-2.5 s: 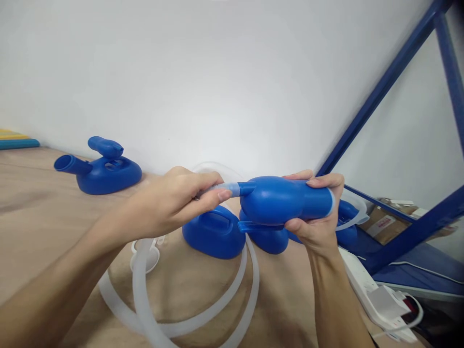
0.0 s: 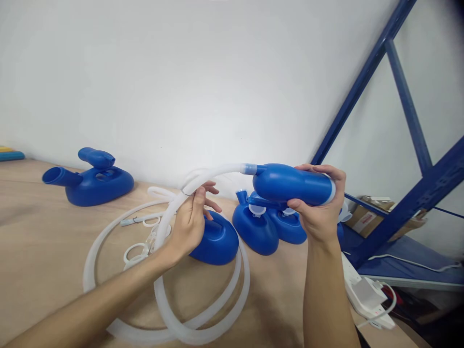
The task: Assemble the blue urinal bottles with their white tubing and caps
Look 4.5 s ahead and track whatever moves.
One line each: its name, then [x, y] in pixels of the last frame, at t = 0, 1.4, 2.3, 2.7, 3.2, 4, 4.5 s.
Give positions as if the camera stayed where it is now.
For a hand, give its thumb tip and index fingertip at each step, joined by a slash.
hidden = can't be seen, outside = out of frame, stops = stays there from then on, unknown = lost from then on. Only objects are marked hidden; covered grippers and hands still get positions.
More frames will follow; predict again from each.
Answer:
blue urinal receiver cup with handle: [291, 185] [269, 198] [254, 198] [252, 201] [254, 199] [306, 177] [239, 195]
translucent white tube: [165, 311] [159, 316] [170, 317] [175, 314] [169, 314] [166, 330] [161, 323]
small metal hose clamp: [186, 192] [218, 195] [209, 184] [215, 187] [212, 184] [262, 169] [206, 203]
left hand: [203, 184]/[214, 188] [221, 198]/[231, 207] [214, 189]/[205, 211] [218, 190]/[201, 207] [213, 185]/[205, 206] [159, 226]/[161, 216] unknown
right hand: [281, 201]/[311, 170] [269, 213]/[284, 189] [252, 215]/[267, 205] [257, 216]/[257, 215] [255, 215]/[264, 209] [308, 178]/[349, 160] [241, 199]/[253, 170]

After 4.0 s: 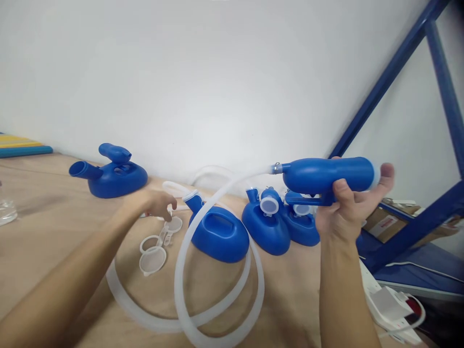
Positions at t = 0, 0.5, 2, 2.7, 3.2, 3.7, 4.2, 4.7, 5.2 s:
blue urinal receiver cup with handle: [326, 176] [252, 193] [224, 209] [233, 202] [231, 210] [230, 202] [221, 205] [212, 194] [209, 194]
translucent white tube: [183, 317] [179, 310] [181, 307] [193, 308] [189, 305] [193, 308] [202, 310] [198, 308] [193, 310]
small metal hose clamp: [277, 167] [219, 199] hidden hidden hidden hidden hidden hidden hidden
white lid with strap: [174, 224] hidden [238, 186] [248, 178] [247, 189] [241, 176] [229, 182] [215, 175] [212, 174]
right hand: [328, 178]/[377, 159] [255, 197]/[268, 167] [207, 271]/[246, 181] [224, 235]/[261, 170] [209, 228]/[247, 177] [227, 232]/[238, 163] [208, 232]/[215, 181] [213, 225]/[225, 180] [243, 203]/[231, 199]

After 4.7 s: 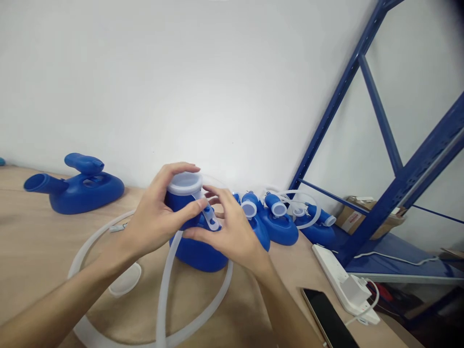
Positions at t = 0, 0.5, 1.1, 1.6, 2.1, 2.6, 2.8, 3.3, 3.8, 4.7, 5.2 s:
blue urinal receiver cup with handle: [183, 201] [177, 200] [181, 203] [181, 203] [179, 202] [178, 204] [177, 203] [199, 190] [201, 188] [221, 172] [229, 153]
blue urinal bottle: [202, 251] [202, 251] [202, 251] [202, 251] [202, 251] [202, 251] [202, 251] [202, 251] [200, 244] [209, 211] [211, 176]
translucent white tube: [162, 321] [155, 321] [152, 323] [153, 322] [154, 320] [151, 322] [152, 322] [162, 328] [152, 328] [186, 322] [197, 268]
small metal hose clamp: hidden hidden hidden hidden hidden hidden hidden hidden hidden [220, 169] [231, 141]
white lid with strap: [185, 182] [178, 181] [182, 183] [182, 183] [181, 182] [180, 187] [178, 183] [208, 164] [213, 173] hidden hidden
left hand: [204, 196]/[196, 169] [189, 192]/[185, 177] [201, 198]/[188, 177] [196, 198]/[189, 179] [194, 195]/[186, 179] [193, 196]/[188, 182] [195, 196]/[192, 179] [185, 217]/[199, 181] [200, 199]/[194, 203] [185, 172]/[188, 166] [145, 219]/[131, 206]
right hand: [185, 232]/[199, 187] [210, 207]/[202, 204] [200, 216]/[203, 206] [207, 213]/[202, 206] [207, 207]/[206, 204] [206, 206]/[210, 206] [206, 206]/[206, 204] [228, 188]/[227, 184] [201, 227]/[204, 216] [212, 188]/[216, 196] [221, 161]/[219, 167]

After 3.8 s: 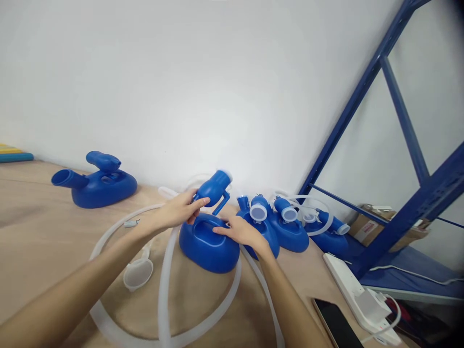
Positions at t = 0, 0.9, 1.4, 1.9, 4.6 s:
blue urinal receiver cup with handle: [213, 189] [231, 174] [238, 155] [219, 185] [214, 188]
blue urinal bottle: [210, 245] [221, 213] [222, 178] [211, 209] [209, 214]
translucent white tube: [164, 324] [188, 321] [190, 267] [165, 298] [170, 296]
small metal hose clamp: hidden [232, 172] [242, 144] [220, 181] [215, 187]
white plastic ring: hidden hidden [152, 224] [152, 224] [66, 173]
left hand: [212, 200]/[206, 204] [203, 175]/[202, 168] [156, 217]/[143, 203] [118, 213]/[112, 211] [90, 176]/[72, 172]
right hand: [211, 228]/[214, 217] [224, 190]/[227, 198] [232, 163]/[229, 169] [217, 195]/[220, 199] [217, 205]/[225, 191]

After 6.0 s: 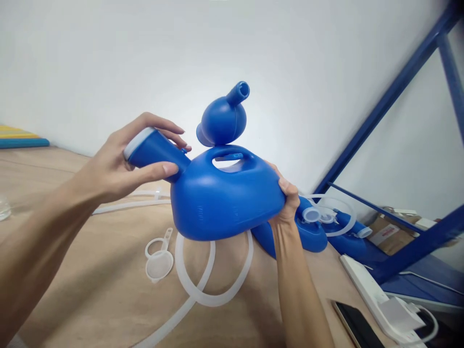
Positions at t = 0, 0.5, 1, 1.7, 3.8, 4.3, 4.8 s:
blue urinal bottle: [226, 195] [223, 202] [233, 198] [224, 243] [232, 256] stops
blue urinal receiver cup with handle: [223, 120] [210, 131] [218, 131] [239, 201] [242, 204] [229, 202] [219, 204]
white plastic ring: [138, 142] [139, 152] [148, 151] [202, 213] [194, 210] stops
white plastic ring: [157, 247] [157, 247] [157, 247] [157, 247] hidden [202, 189] [192, 189]
left hand: [181, 168]/[183, 133] [189, 165]/[190, 132] [191, 162]/[191, 129] [211, 231]/[216, 216] unknown

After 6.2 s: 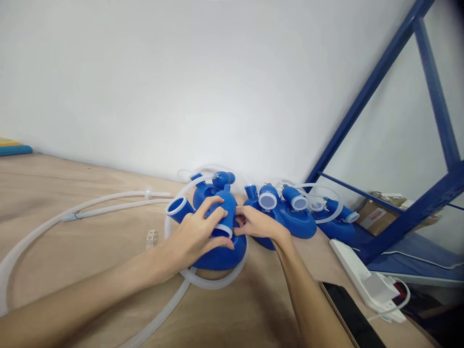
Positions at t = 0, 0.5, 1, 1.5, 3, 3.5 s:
translucent white tube with connector cap: [20, 247] [20, 247] [13, 253] [21, 241] [53, 219] [78, 230]
left hand: [234, 243]/[224, 218] [174, 158]/[180, 167] [152, 194]/[150, 187] [152, 180]/[158, 169] [179, 208]/[188, 193] [187, 212]/[183, 199]
right hand: [232, 233]/[231, 226] [226, 232]/[227, 225] [217, 231]/[214, 207] [215, 240]/[217, 200] [216, 237]/[213, 213] [213, 236]/[212, 220]

